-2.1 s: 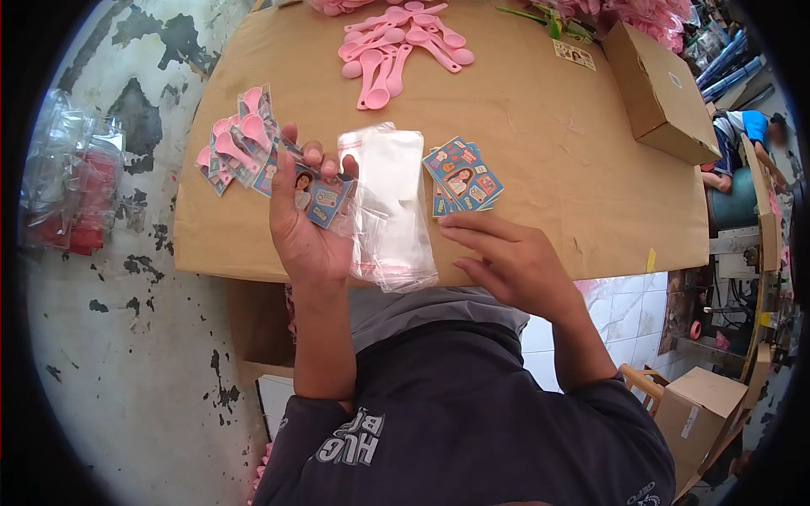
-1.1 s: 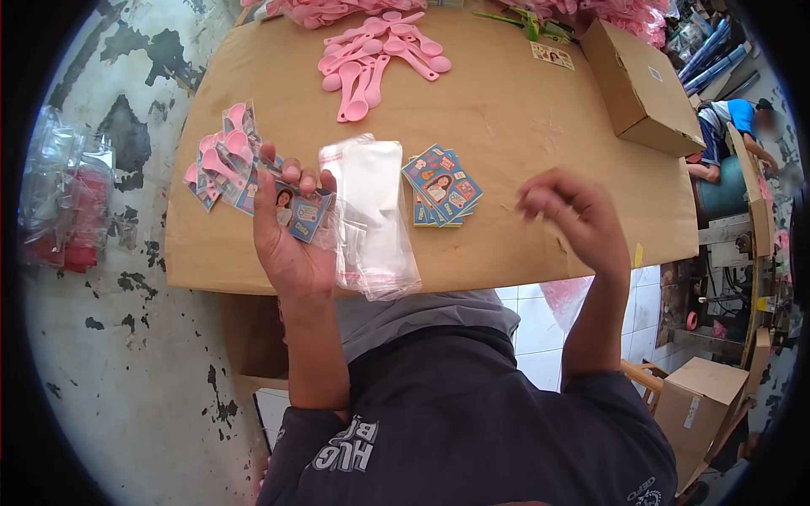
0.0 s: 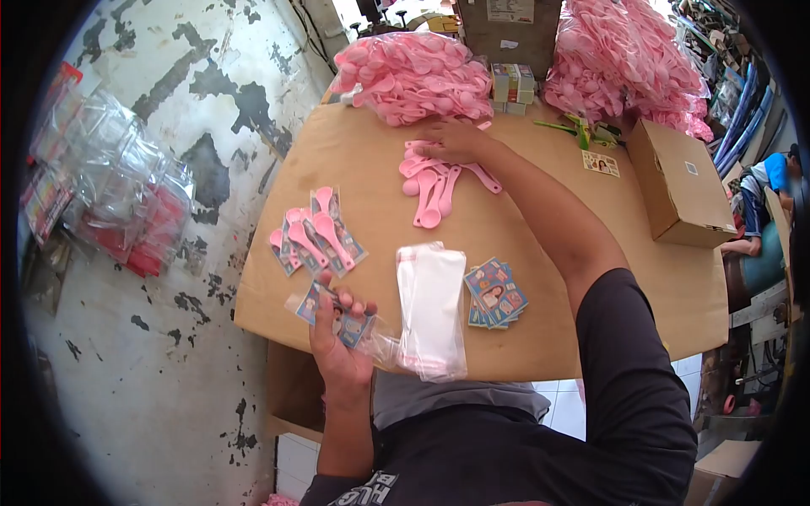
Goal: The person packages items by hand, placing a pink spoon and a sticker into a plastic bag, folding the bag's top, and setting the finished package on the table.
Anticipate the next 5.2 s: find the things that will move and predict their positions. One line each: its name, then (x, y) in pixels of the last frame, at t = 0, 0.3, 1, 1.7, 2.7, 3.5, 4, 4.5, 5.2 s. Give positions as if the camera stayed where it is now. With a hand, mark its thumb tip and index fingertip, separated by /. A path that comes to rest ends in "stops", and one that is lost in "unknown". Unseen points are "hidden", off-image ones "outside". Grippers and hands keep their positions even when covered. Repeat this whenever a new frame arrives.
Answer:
blue picture sticker card: (334, 316) (339, 306) (320, 345) (310, 322) (329, 325) (308, 305) (347, 296) (399, 318) (371, 324)
clear plastic bag: (344, 323) (347, 312) (329, 351) (317, 324) (335, 327) (316, 306) (353, 300) (410, 328) (382, 337)
pink plastic spoon: hidden (481, 135) (466, 139) (458, 251) (407, 287) (446, 293) (401, 336) (399, 306) (374, 314)
small pile of pink spoons: (440, 175) (444, 179) (453, 197) stops
left hand: (320, 295)/(326, 269) (324, 285)/(330, 264) (303, 327)/(311, 301) (276, 309)/(286, 271) (303, 332)/(311, 273) (274, 300)/(285, 266) (312, 276)/(339, 250) (377, 287)/(409, 266) (357, 300)/(378, 274)
right hand: (418, 150)/(418, 134) (425, 156)/(425, 142) (470, 145)/(478, 134) (492, 268)/(490, 257) (418, 326)/(422, 323) (467, 332)/(457, 326) (441, 370)/(429, 371) (435, 341)/(450, 321) outside/(371, 498)

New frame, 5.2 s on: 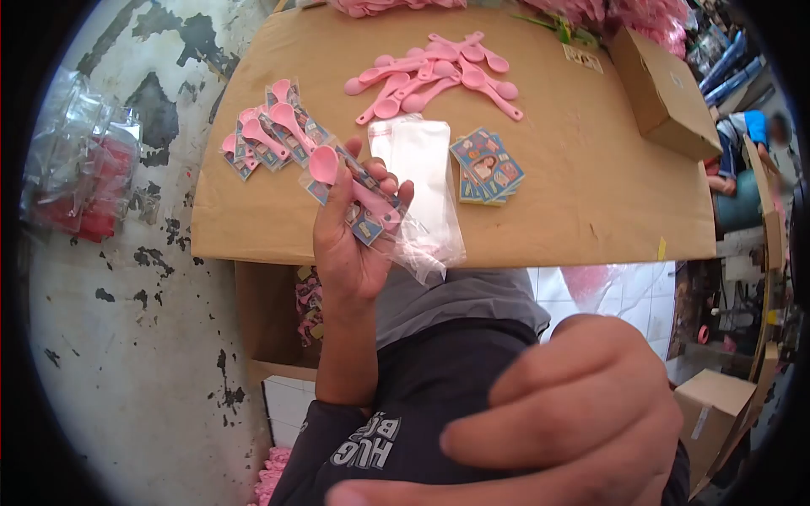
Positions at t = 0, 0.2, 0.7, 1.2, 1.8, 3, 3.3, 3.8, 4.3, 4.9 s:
blue picture sticker card: (349, 200) (356, 204) (363, 203) (345, 201) (379, 187) (487, 207) (449, 217) (442, 226) (455, 237) (406, 208)
clear plastic bag: (364, 215) (370, 218) (378, 218) (364, 215) (394, 204) (487, 195) (449, 195) (442, 206) (453, 217) (407, 190)
pink plastic spoon: (352, 186) (352, 189) (360, 189) (349, 186) (380, 177) (497, 162) (457, 174) (466, 194) (475, 215) (413, 173)
left hand: (330, 169)/(354, 137) (329, 174)/(350, 140) (334, 171)/(359, 138) (330, 168)/(351, 135) (356, 148)/(395, 122) (423, 166)/(445, 134) (446, 177)/(447, 148) (450, 197)/(431, 131) (461, 220)/(446, 152) (404, 179)/(409, 163)
right hand: outside/(412, 443) (635, 471)/(343, 467) (658, 466)/outside (623, 490)/outside (529, 208)/(514, 191) (496, 202)/(502, 150) (462, 202)/(484, 122) (465, 145)/(461, 119) (474, 149)/(476, 132) (531, 150)/(526, 147)

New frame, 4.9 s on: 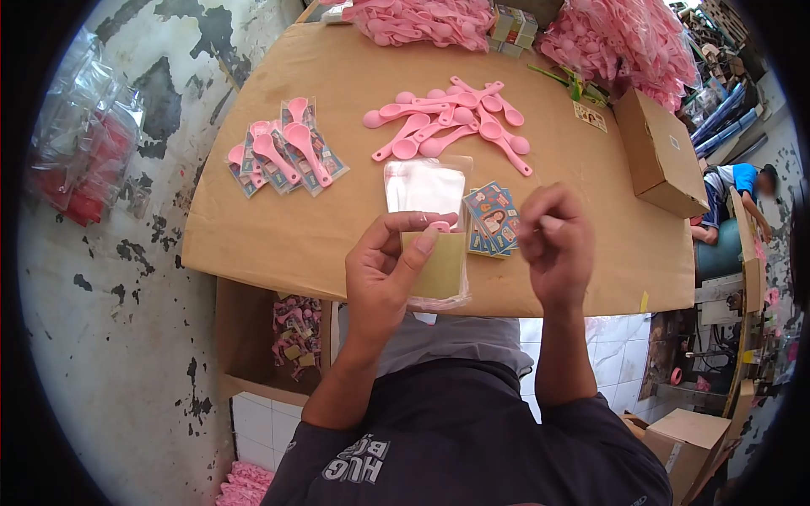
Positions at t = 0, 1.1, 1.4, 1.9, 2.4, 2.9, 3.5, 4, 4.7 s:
blue picture sticker card: (434, 263) (449, 276) (449, 260) (305, 171) (301, 197) stops
clear plastic bag: (437, 247) (449, 273) (449, 258) (305, 171) (301, 195) stops
pink plastic spoon: (439, 228) (449, 236) (450, 226) (306, 164) (294, 188) stops
blue picture sticker card: (491, 210) (491, 210) (491, 210) (491, 210) (494, 210) (531, 188) (489, 212) (465, 232) (466, 225)
clear plastic bag: hidden hidden hidden (429, 234) (429, 234) (425, 233) (360, 206) (356, 215) (398, 231)
left hand: (430, 233)/(433, 216) (410, 246)/(412, 233) (436, 256)/(431, 211) (286, 193)/(290, 176) (410, 227)/(385, 230) (398, 212)/(382, 223) (362, 207)/(354, 194) (365, 208)/(369, 193) (402, 214)/(400, 192)
right hand: (550, 218)/(547, 216) (486, 242)/(479, 243) (468, 239)/(487, 202) (496, 228)/(505, 210) (500, 218)/(522, 216) (545, 188)/(539, 190) (502, 224)/(495, 220) (481, 240)/(477, 234) (481, 231)/(475, 228)

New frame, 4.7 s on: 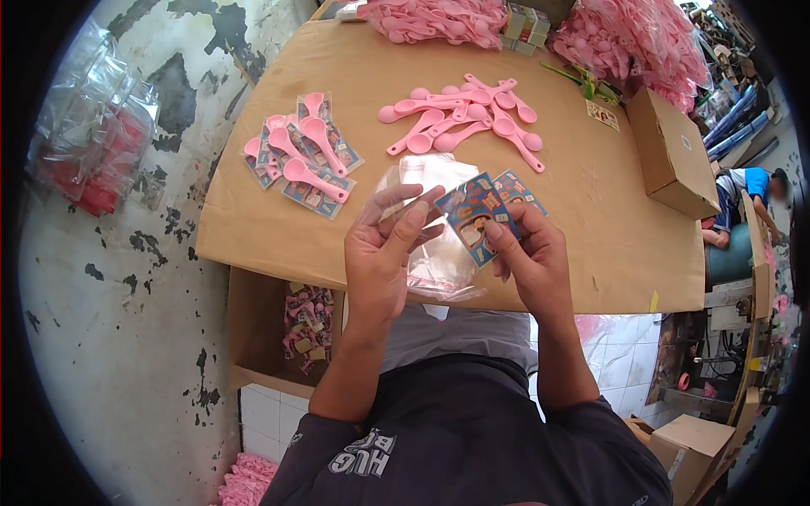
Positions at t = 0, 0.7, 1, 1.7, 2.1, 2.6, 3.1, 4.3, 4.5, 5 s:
blue picture sticker card: (478, 218) (461, 218) (433, 212) (436, 236) (402, 217) (325, 221) (341, 221) (361, 238) (361, 235) (421, 248)
clear plastic bag: (411, 221) (441, 221) (446, 217) (443, 244) (419, 230) (336, 229) (350, 228) (382, 249) (379, 247) (441, 275)
pink plastic spoon: (518, 143) (518, 143) (518, 143) (518, 143) (518, 143) (517, 141) (526, 152) (374, 227) (373, 223) (426, 238)
left hand: (416, 204)/(414, 184) (452, 216)/(451, 189) (465, 226)/(473, 205) (408, 205)/(387, 137) (407, 199)/(399, 144) (291, 196)/(304, 164) (300, 195)/(323, 154) (343, 203)/(369, 173) (350, 197)/(370, 175) (399, 197)/(436, 179)
right hand: (493, 223)/(487, 221) (497, 225)/(504, 216) (477, 214)/(477, 204) (454, 251)/(472, 255) (443, 244)/(471, 215) (538, 155)/(540, 147) (538, 163)/(546, 158) (417, 268)/(429, 228) (433, 283)/(420, 254) (448, 256)/(428, 241)

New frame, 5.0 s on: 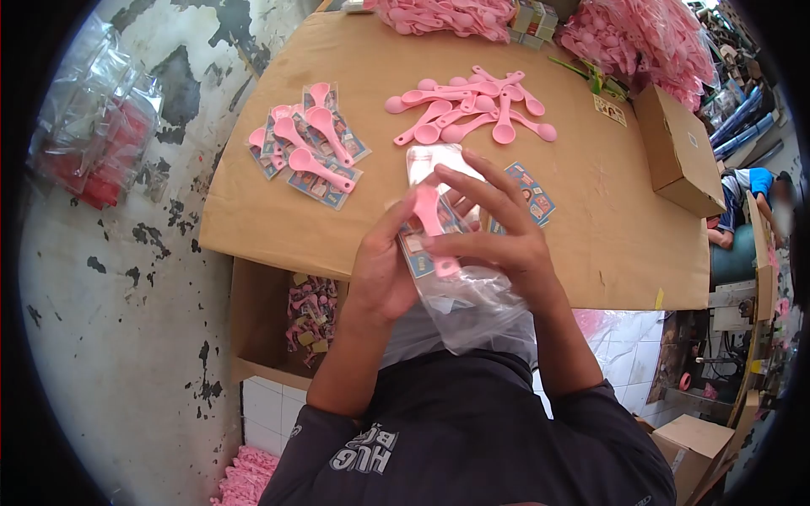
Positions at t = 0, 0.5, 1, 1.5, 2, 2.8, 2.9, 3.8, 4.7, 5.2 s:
blue picture sticker card: (432, 237) (455, 247) (457, 263) (458, 259) (481, 248) (461, 257) (462, 249) (335, 162) (315, 168) (315, 168)
clear plastic bag: (449, 266) (458, 227) (460, 245) (463, 239) (481, 246) (459, 251) (462, 244) (335, 160) (314, 167) (314, 167)
pink plastic spoon: (434, 228) (457, 207) (470, 237) (461, 223) (484, 214) (452, 225) (455, 223) (334, 157) (311, 160) (311, 160)
clear plastic bag: hidden hidden hidden hidden hidden hidden hidden (446, 216) (445, 232) (443, 241)
left hand: (408, 186)/(445, 169) (464, 208)/(463, 177) (472, 242)/(464, 180) (465, 226)/(466, 204) (464, 213)/(471, 196) (448, 242)/(444, 209) (451, 248)/(445, 204) (351, 190)/(358, 171) (443, 228)/(437, 221) (437, 220)/(418, 235)
right hand: (456, 247)/(437, 231) (489, 217)/(508, 167) (488, 187)/(490, 167) (601, 170)/(604, 169) (507, 213)/(497, 204) (483, 225)/(487, 196) (479, 226)/(493, 181) (464, 254)/(469, 237) (474, 209)/(481, 208) (465, 228)/(460, 208)

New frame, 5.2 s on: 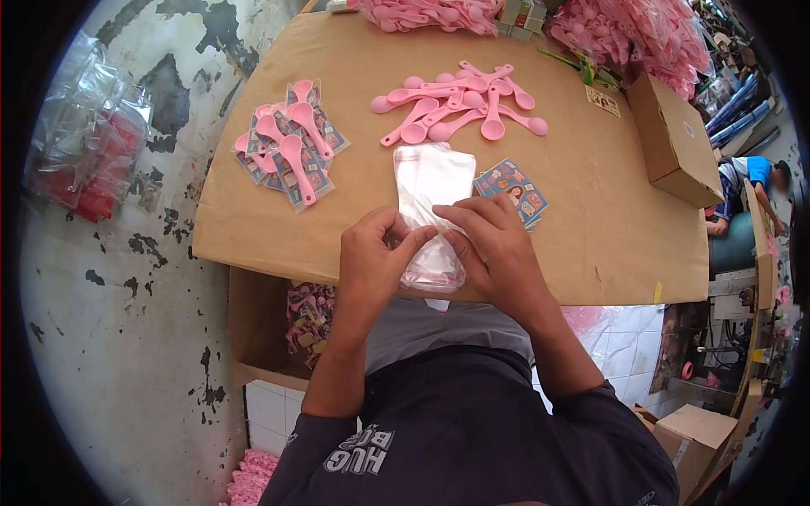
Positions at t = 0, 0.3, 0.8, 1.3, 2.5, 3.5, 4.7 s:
blue picture sticker card: (511, 191) (511, 191) (501, 194) (529, 173) (423, 246) (448, 277) (282, 220)
clear plastic bag: (432, 243) (399, 239) (306, 222) (383, 201) (411, 231) (448, 260) (318, 227)
left hand: (425, 222)/(406, 238) (386, 210)/(378, 237) (303, 211)/(310, 202) (369, 198)/(377, 178) (430, 225)/(429, 185) (431, 224)/(393, 143) (287, 195)/(302, 166)
right hand: (452, 230)/(446, 209) (445, 231)/(436, 205) (493, 197)/(501, 177) (538, 179)/(543, 174) (472, 234)/(470, 222) (448, 242)/(480, 236) (510, 210)/(506, 193)

